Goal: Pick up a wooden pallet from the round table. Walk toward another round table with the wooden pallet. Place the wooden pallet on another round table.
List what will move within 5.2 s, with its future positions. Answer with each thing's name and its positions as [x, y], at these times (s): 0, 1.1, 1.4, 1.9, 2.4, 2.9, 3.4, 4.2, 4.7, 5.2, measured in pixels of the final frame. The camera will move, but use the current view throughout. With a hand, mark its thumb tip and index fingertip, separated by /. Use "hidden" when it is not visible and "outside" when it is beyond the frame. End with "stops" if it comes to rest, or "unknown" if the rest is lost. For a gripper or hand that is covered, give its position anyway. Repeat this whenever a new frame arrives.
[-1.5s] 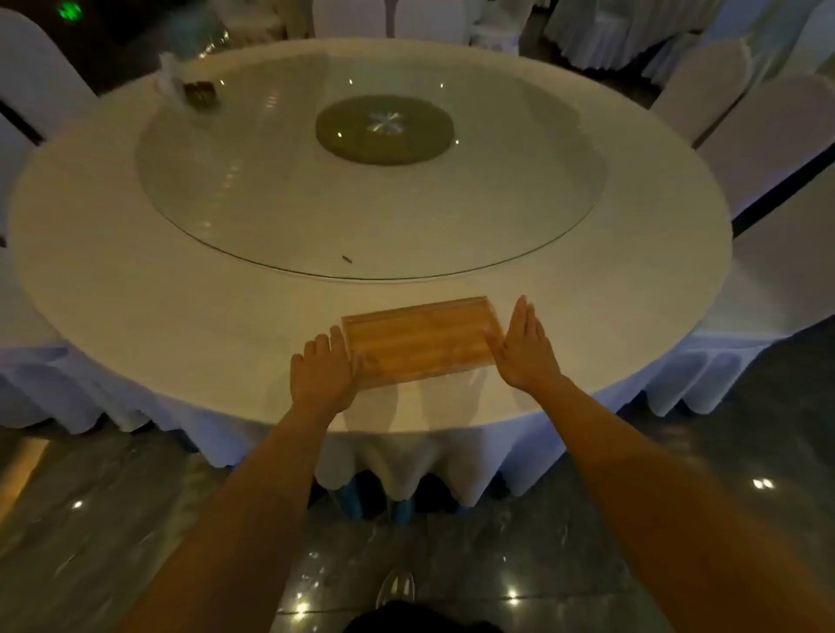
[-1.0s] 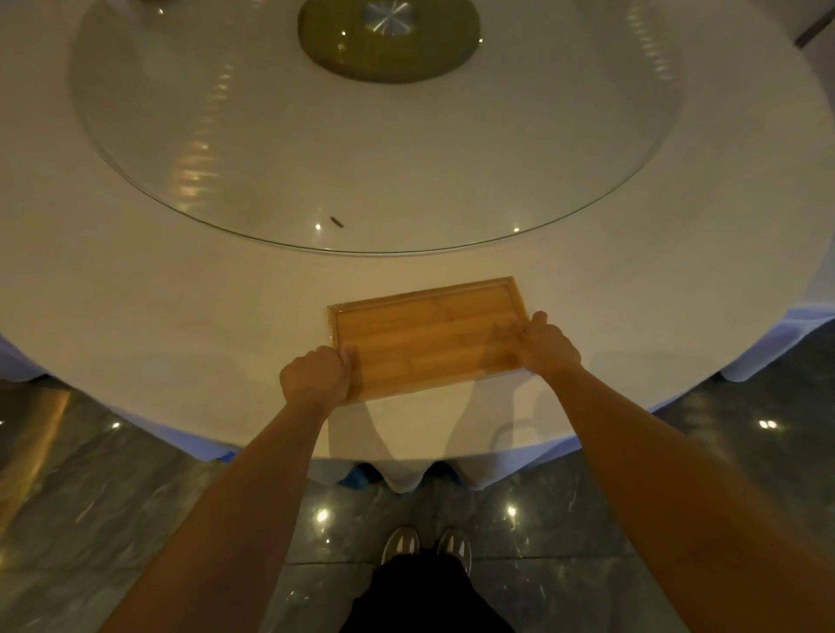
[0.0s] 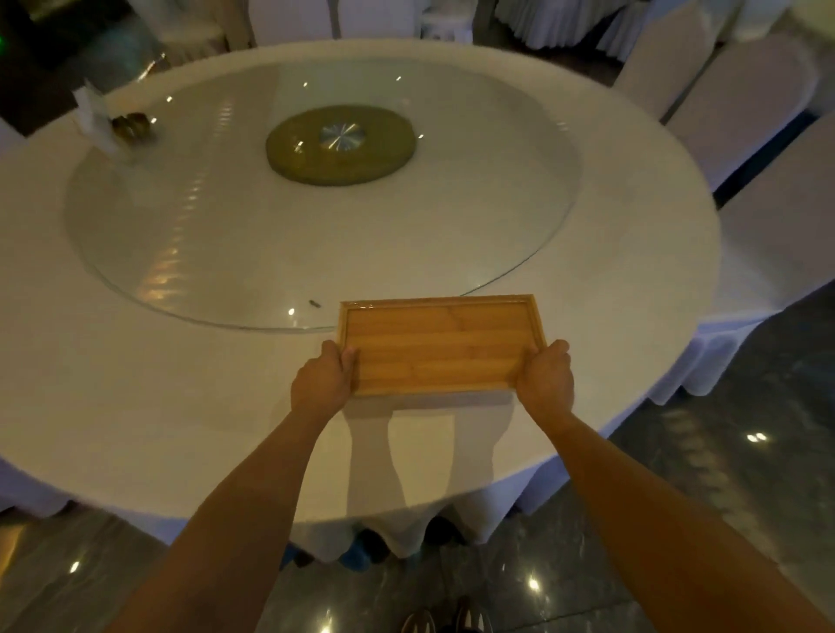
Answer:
rectangular wooden tray: [441, 345] outside outside outside outside outside outside outside outside outside
left hand: [351, 343]/[334, 360] outside outside outside outside outside outside outside outside outside
right hand: [539, 350]/[548, 351] outside outside outside outside outside outside outside outside outside

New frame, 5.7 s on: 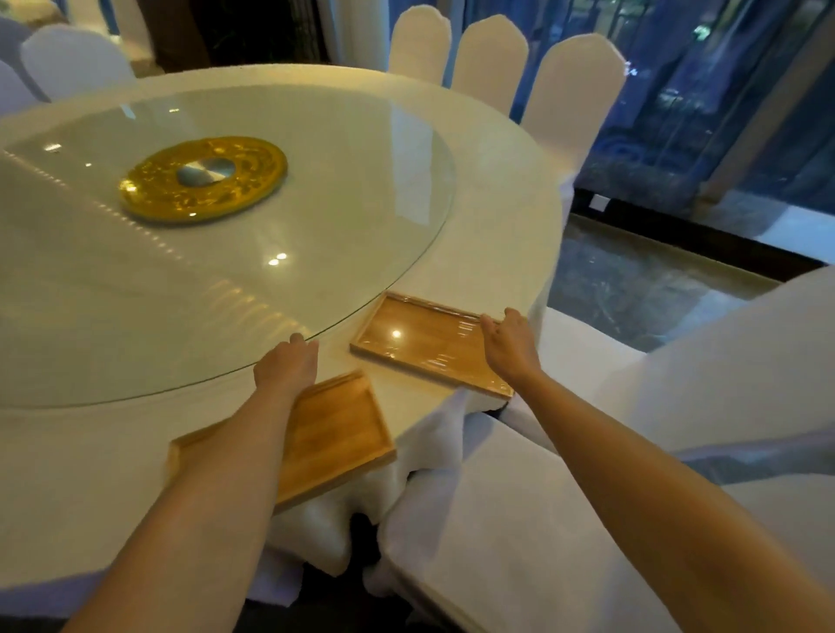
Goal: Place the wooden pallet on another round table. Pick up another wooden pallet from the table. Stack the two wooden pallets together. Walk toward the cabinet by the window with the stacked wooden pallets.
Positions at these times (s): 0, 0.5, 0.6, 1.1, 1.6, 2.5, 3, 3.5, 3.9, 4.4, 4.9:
rectangular wooden tray: [298, 441] [298, 441] [298, 441] [298, 441] [298, 441] [298, 441] [298, 441] [309, 491] [307, 489] [365, 431] [658, 508]
plastic-wrapped wooden tray: [434, 343] [443, 342] [445, 343] [448, 340] [371, 339] [282, 436] [284, 442] [284, 442] [283, 440] [358, 387] [724, 478]
left hand: [313, 336]/[295, 344] [374, 311]/[356, 321] [378, 311]/[361, 321] [376, 307]/[364, 315] [271, 329]/[259, 345] [163, 471]/[159, 488] [168, 475]/[162, 489] [179, 465]/[179, 488] [180, 463]/[182, 487] [270, 371]/[277, 385] [608, 368]/[583, 376]
right hand: [484, 313]/[495, 319] [516, 339]/[531, 352] [518, 346]/[527, 363] [521, 356]/[526, 367] [464, 336]/[462, 344] [366, 396]/[371, 403] [370, 401]/[379, 406] [369, 395]/[374, 409] [369, 395]/[372, 409] [454, 380]/[447, 389] outside

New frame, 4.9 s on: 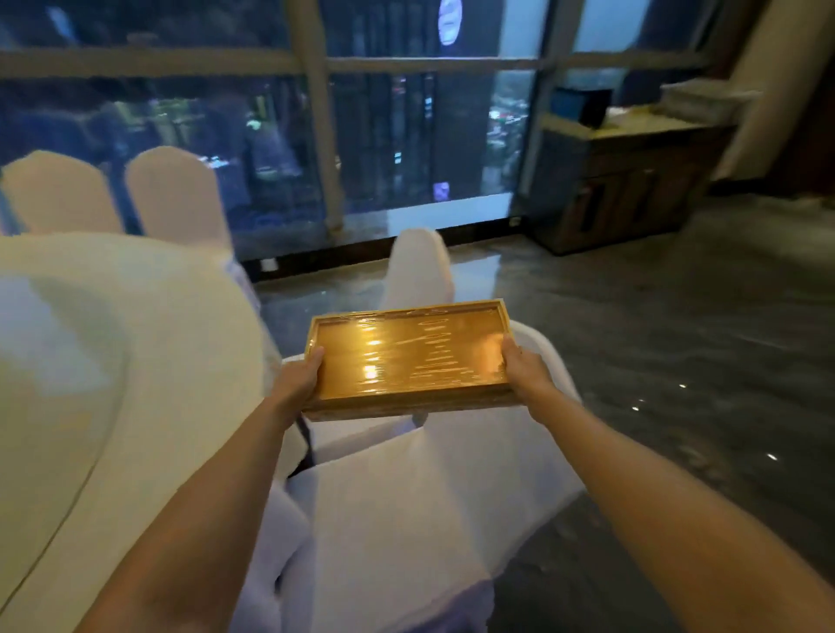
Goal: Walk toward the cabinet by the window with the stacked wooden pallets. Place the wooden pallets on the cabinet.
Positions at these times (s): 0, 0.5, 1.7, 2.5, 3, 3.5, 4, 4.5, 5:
rectangular wooden tray: [411, 399] [618, 358] [721, 200] [712, 145] [701, 127] [677, 116] [654, 114] [640, 120] [636, 123]
plastic-wrapped wooden tray: [408, 352] [641, 310] [737, 170] [721, 123] [707, 111] [680, 102] [653, 103] [638, 110] [633, 113]
left hand: [321, 345]/[319, 365] [567, 291]/[544, 313] [695, 158]/[678, 173] [691, 115]/[681, 126] [683, 105]/[677, 115] [661, 98]/[654, 105] [637, 103]/[634, 110] [623, 111]/[628, 114] [621, 111]/[620, 118]
right hand: [505, 332]/[494, 347] [762, 309]/[736, 327] [797, 167]/[785, 182] [761, 120]/[753, 132] [738, 107]/[731, 116] [705, 99]/[699, 107] [672, 99]/[669, 103] [652, 107]/[651, 110] [648, 108]/[644, 115]

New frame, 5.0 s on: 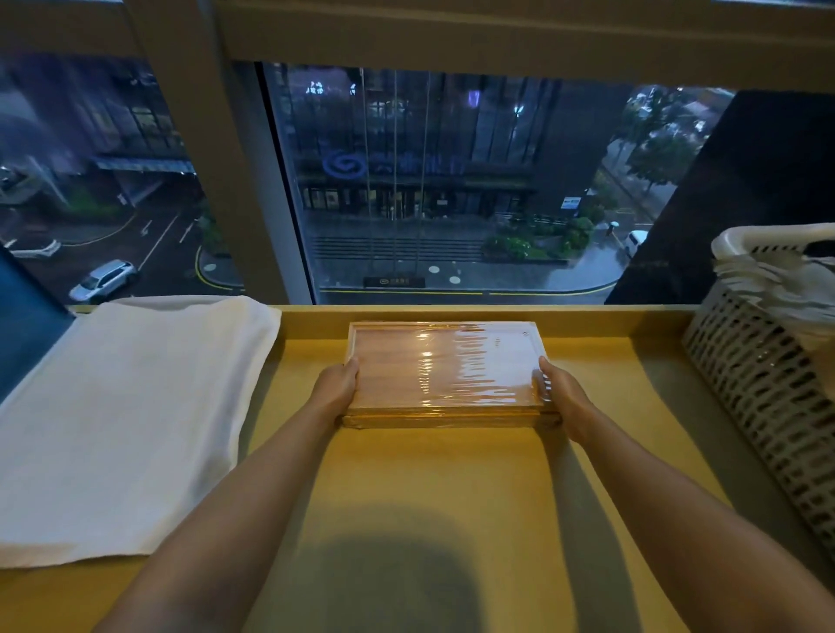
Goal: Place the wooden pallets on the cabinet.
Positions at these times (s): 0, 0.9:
left hand: [356, 355]/[365, 376] [339, 322]/[319, 317]
right hand: [539, 360]/[527, 372] [537, 347]/[556, 346]

